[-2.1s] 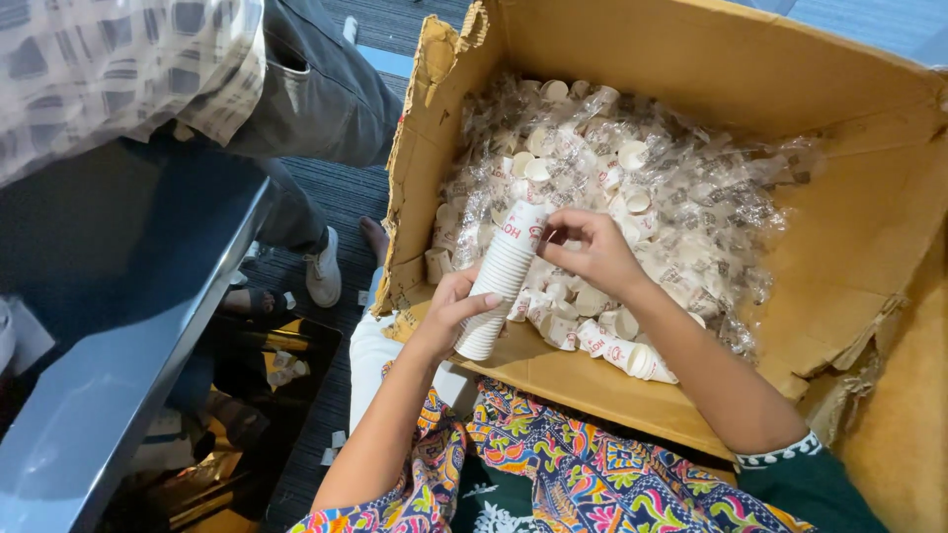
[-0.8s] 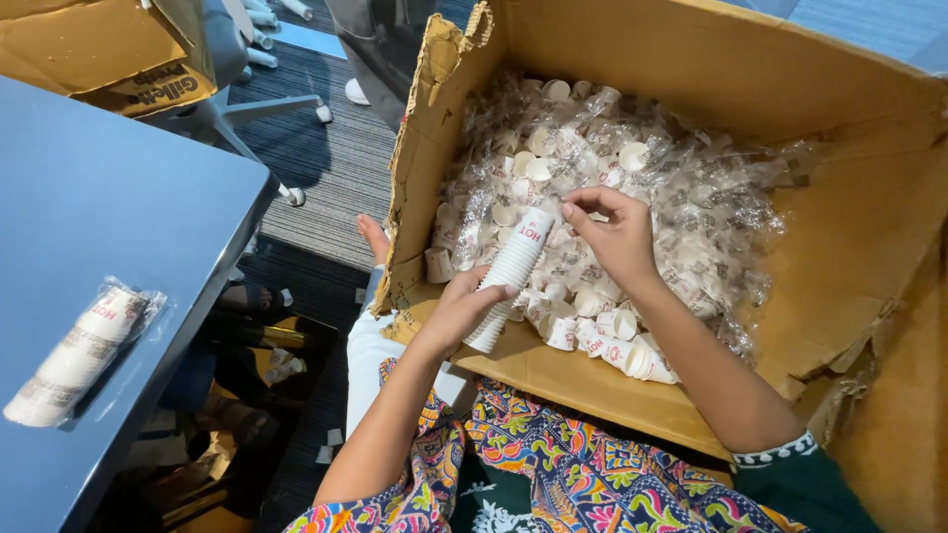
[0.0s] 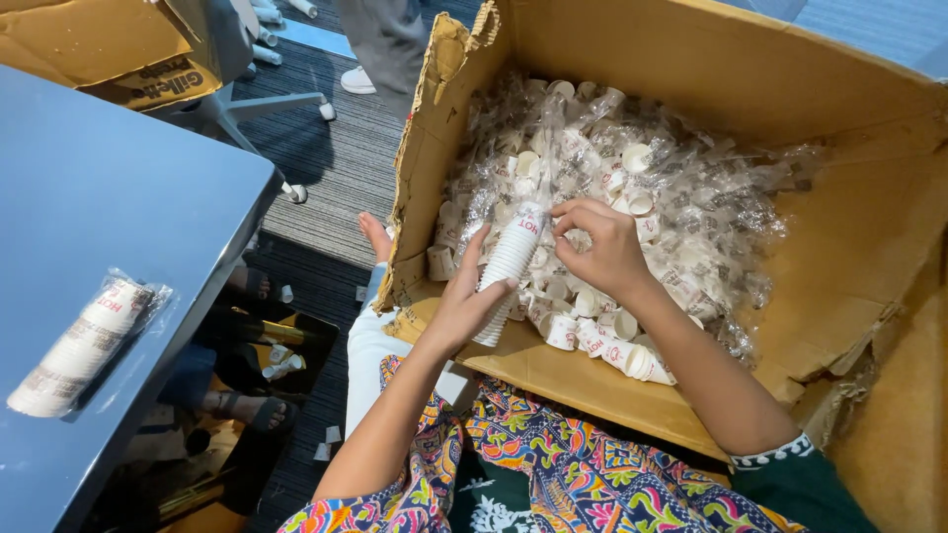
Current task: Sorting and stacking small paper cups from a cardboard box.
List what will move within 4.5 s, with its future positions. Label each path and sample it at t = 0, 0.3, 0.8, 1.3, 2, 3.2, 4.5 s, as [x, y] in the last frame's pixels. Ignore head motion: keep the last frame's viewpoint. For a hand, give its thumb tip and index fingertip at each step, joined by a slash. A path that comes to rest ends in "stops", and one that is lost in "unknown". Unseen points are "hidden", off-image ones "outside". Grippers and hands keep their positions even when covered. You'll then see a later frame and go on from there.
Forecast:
tall stack of white paper cups: [507, 275] [500, 280] [493, 271] [487, 253] [497, 252] [525, 265] [515, 269]
clear plastic sleeve: [545, 163] [530, 161] [518, 186] [499, 187] [489, 224] [522, 262] [515, 266]
left hand: [511, 285]/[485, 225] [507, 288]/[496, 225] [494, 274]/[482, 241] [460, 241]/[472, 242] [466, 247]/[469, 248] [511, 278]/[511, 279] [504, 290]/[518, 257]
right hand: [564, 236]/[562, 230] [556, 244]/[554, 236] [534, 268]/[521, 258] [513, 324]/[508, 224] [534, 304]/[515, 227] [541, 255]/[552, 236] [524, 277]/[528, 269]

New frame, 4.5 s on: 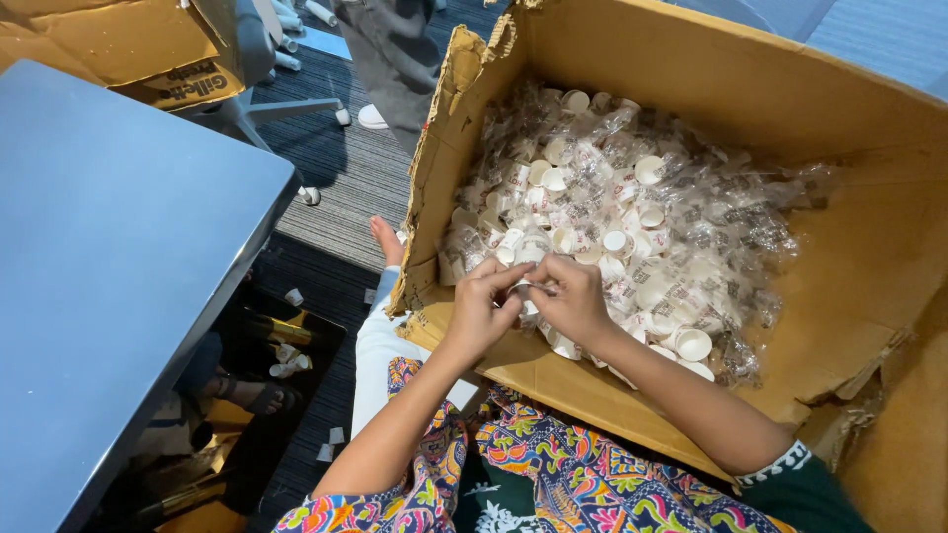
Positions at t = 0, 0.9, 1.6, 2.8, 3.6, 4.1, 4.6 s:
tall stack of white paper cups: [526, 275] [507, 273] [512, 268] [492, 249] [393, 226] [81, 281] [101, 273]
clear plastic sleeve: [526, 272] [507, 273] [512, 268] [492, 249] [393, 226] [81, 281] [101, 273]
left hand: [515, 296]/[529, 264] [501, 287]/[508, 252] [496, 279]/[496, 259] [508, 271]/[513, 265] [386, 258]/[422, 223] [160, 300]/[88, 308] [306, 246]/[204, 258]
right hand: [534, 284]/[539, 276] [524, 289]/[524, 281] [523, 288]/[521, 247] [543, 288]/[540, 279] [556, 264]/[568, 239] [565, 246]/[573, 220] [576, 248]/[580, 221]

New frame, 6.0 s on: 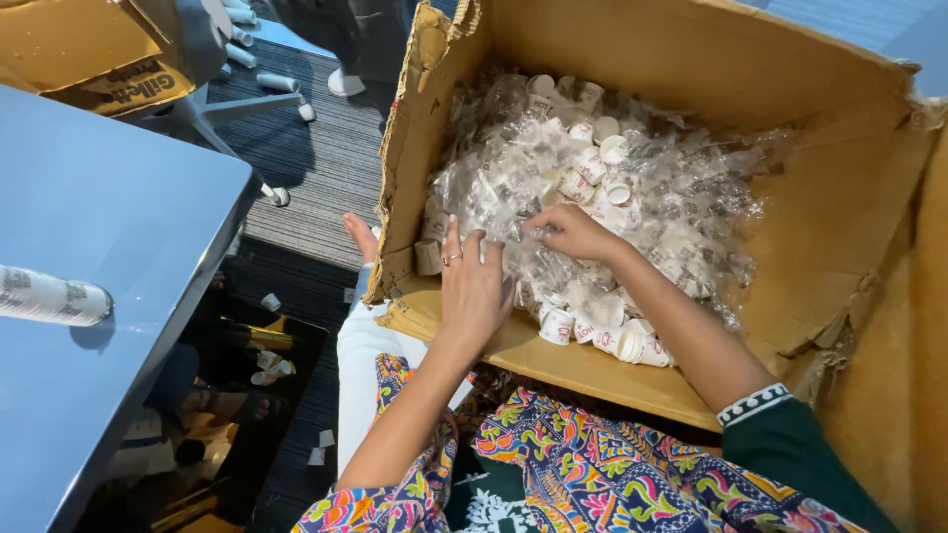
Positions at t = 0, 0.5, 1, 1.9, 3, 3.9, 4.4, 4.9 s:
bunch of clear plastic wrappers: [622, 207] [674, 162] [663, 169] [661, 193] stops
small white paper cup: hidden hidden hidden hidden hidden [563, 225] [528, 238] hidden
left hand: [515, 279]/[498, 244] [515, 278]/[499, 243] [522, 288]/[507, 252] [515, 275]/[518, 236] [512, 265]/[485, 235] [506, 263]/[490, 246] [501, 260]/[496, 245] [502, 261]/[483, 232]
right hand: [550, 238]/[526, 225] [718, 177]/[727, 162] [566, 203]/[563, 196] [565, 280]/[539, 255] [554, 263]/[538, 243] [558, 239]/[572, 227] [537, 242]/[514, 217] [528, 234]/[510, 230]

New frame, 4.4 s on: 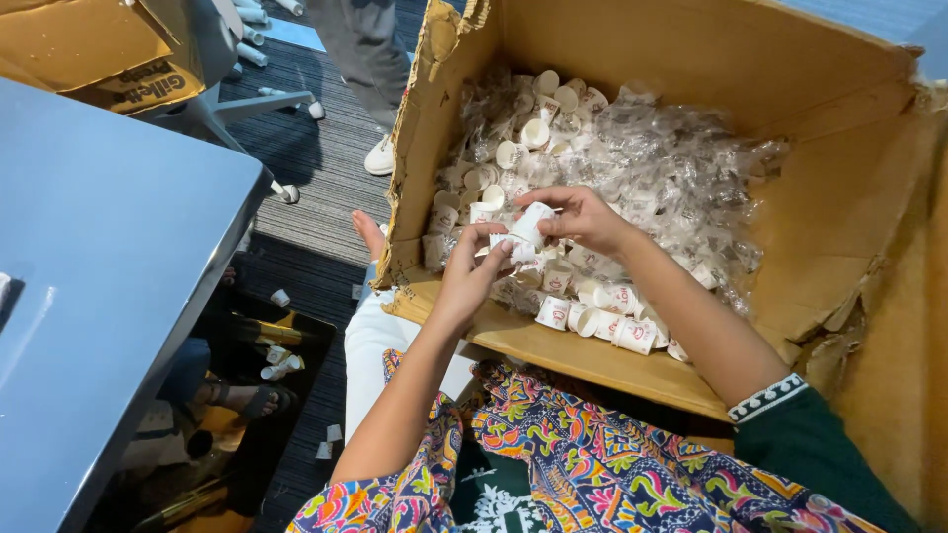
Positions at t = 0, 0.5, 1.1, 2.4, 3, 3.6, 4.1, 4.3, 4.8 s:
small white paper cup: hidden hidden hidden hidden [579, 198] [536, 247] hidden hidden hidden
left hand: [506, 244]/[502, 230] [507, 245]/[490, 217] [506, 255]/[498, 227] [511, 255]/[502, 224] [509, 253]/[490, 242] [521, 263]/[514, 234] [512, 258]/[506, 239] [511, 258]/[494, 235] [518, 265]/[508, 236]
right hand: [542, 227]/[520, 203] [533, 220]/[516, 217] [537, 251]/[524, 202] [529, 243]/[522, 229] [564, 202]/[580, 181] [540, 206]/[525, 224] [548, 246]/[528, 196] [545, 248]/[523, 190] [556, 253]/[567, 241]

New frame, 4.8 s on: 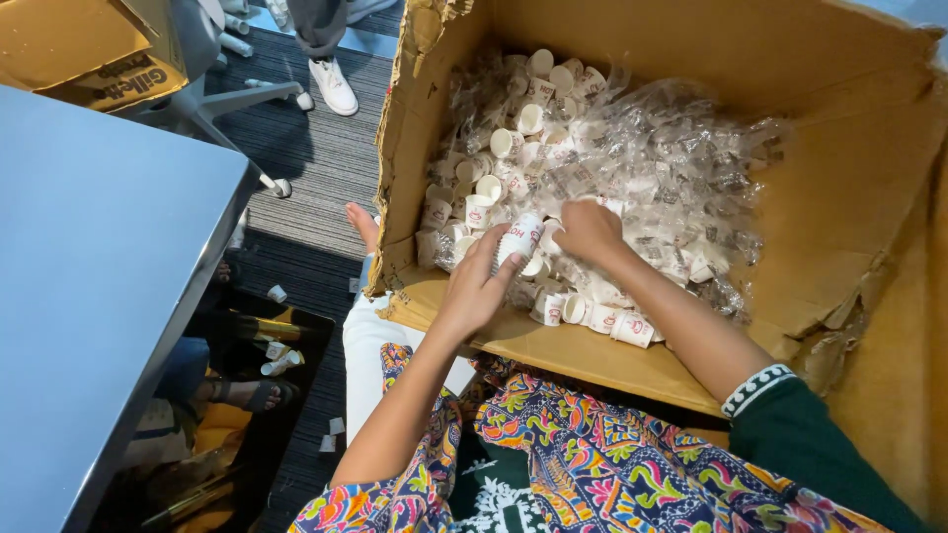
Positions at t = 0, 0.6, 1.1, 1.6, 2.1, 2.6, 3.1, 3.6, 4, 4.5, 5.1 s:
small white paper cup: hidden hidden hidden hidden hidden hidden hidden [544, 178] [524, 218] hidden hidden
left hand: [516, 255]/[505, 225] [507, 247]/[494, 219] [523, 238]/[508, 219] [517, 239]/[500, 225] [518, 243]/[503, 220] [519, 235]/[509, 201] [518, 235]/[506, 216] [521, 237]/[514, 218] [520, 234]/[499, 194] [521, 235]/[514, 205] [522, 235]/[516, 207]
right hand: [558, 238]/[569, 225] [544, 218]/[544, 207] [550, 231]/[545, 217] [541, 205]/[543, 193] [551, 226]/[552, 214] [554, 230]/[547, 218] [623, 292]/[607, 273] [545, 179]/[545, 155] [533, 215]/[534, 214] [587, 254]/[565, 233] [582, 275]/[566, 250]

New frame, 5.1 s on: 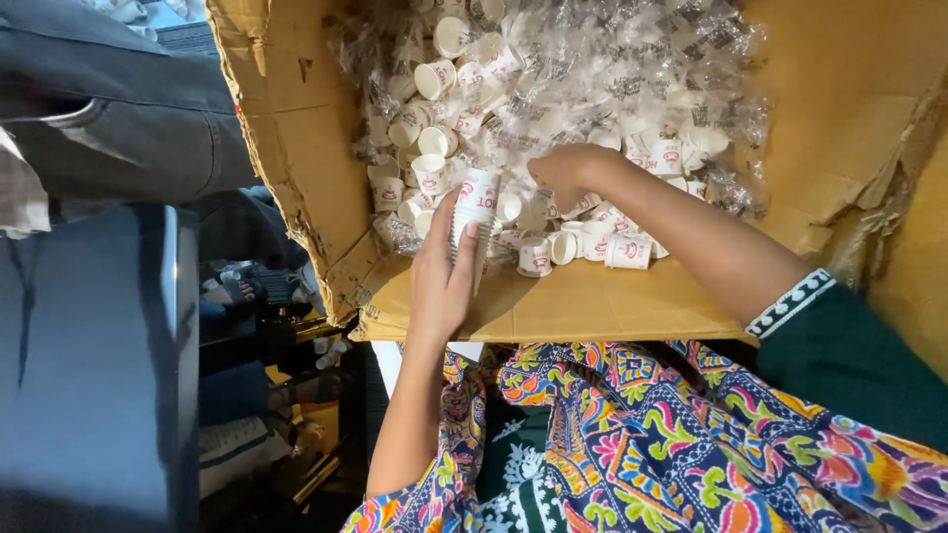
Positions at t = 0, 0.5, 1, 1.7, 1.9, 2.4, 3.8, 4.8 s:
stack of white paper cups with red print: [474, 225] [474, 223] [475, 224] [500, 245] [489, 236] [488, 237] [468, 222] [472, 223]
short stack of white paper cups: hidden hidden [517, 136] [514, 201] [497, 193] hidden hidden hidden
left hand: [470, 224]/[457, 189] [471, 224]/[458, 188] [471, 223]/[458, 188] [487, 234]/[496, 209] [477, 228]/[477, 203] [477, 226]/[476, 201] [471, 220]/[446, 175] [474, 225]/[449, 176]
right hand: [569, 207]/[546, 182] [557, 228]/[521, 193] [526, 136]/[519, 55] [499, 171]/[463, 77] [488, 149]/[472, 138] [552, 222]/[524, 182] [507, 166]/[521, 159] [512, 134]/[498, 132]

